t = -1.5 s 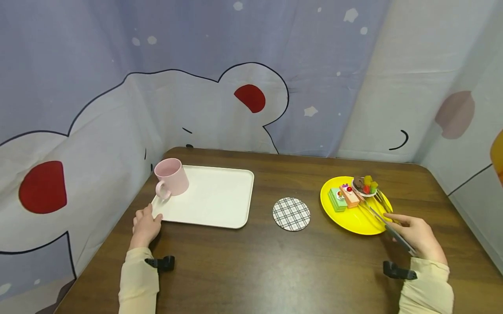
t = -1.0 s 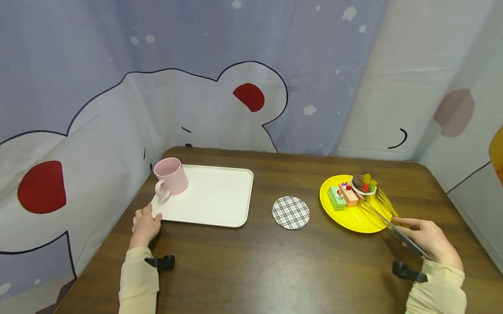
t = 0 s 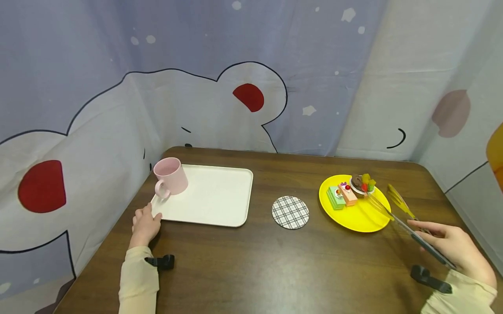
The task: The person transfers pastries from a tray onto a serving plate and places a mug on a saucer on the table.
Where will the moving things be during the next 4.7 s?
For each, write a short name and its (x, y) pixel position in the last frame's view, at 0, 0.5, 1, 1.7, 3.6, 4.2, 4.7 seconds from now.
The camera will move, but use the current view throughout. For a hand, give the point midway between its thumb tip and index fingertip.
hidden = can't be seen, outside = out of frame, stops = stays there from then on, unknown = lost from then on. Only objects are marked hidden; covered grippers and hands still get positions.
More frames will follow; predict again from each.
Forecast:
metal tongs: (412, 229) (400, 221) (390, 213) (368, 208) (293, 200) (270, 202) (254, 210)
right hand: (406, 225) (394, 221) (383, 211) (359, 203) (289, 200) (265, 200) (252, 206)

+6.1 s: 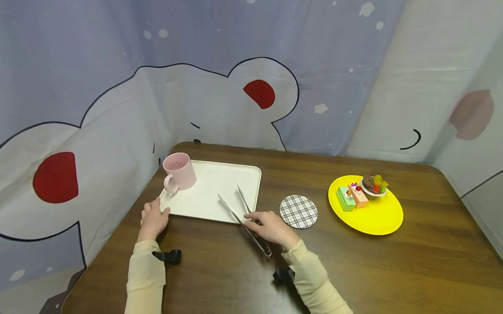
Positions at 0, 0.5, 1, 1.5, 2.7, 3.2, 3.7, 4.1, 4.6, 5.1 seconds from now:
metal tongs: (247, 222) (239, 227) (232, 228) stops
right hand: (242, 218) (236, 221) (233, 222) (234, 221) (266, 203) (318, 194) (371, 199) (397, 214) (395, 217) (395, 218)

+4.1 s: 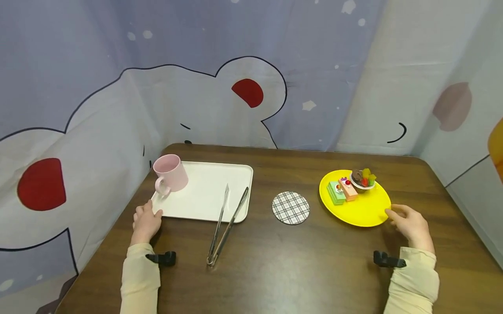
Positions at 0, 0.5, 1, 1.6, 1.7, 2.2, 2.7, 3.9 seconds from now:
pink mug: (171, 174) (171, 174) (171, 174) (171, 174) (171, 174) (173, 176) (176, 178) (223, 160)
left hand: (154, 205) (154, 204) (154, 205) (159, 188) (160, 186) (172, 184) (174, 184) (218, 170)

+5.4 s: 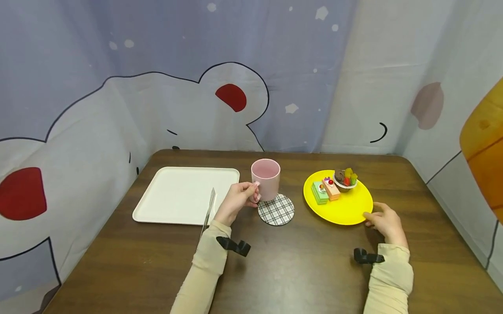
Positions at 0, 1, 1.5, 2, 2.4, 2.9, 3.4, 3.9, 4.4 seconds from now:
pink mug: (266, 180) (279, 195) stops
left hand: (256, 189) (265, 203) (264, 206) (264, 207) (265, 207) (265, 207) (265, 206) (265, 206) (260, 203)

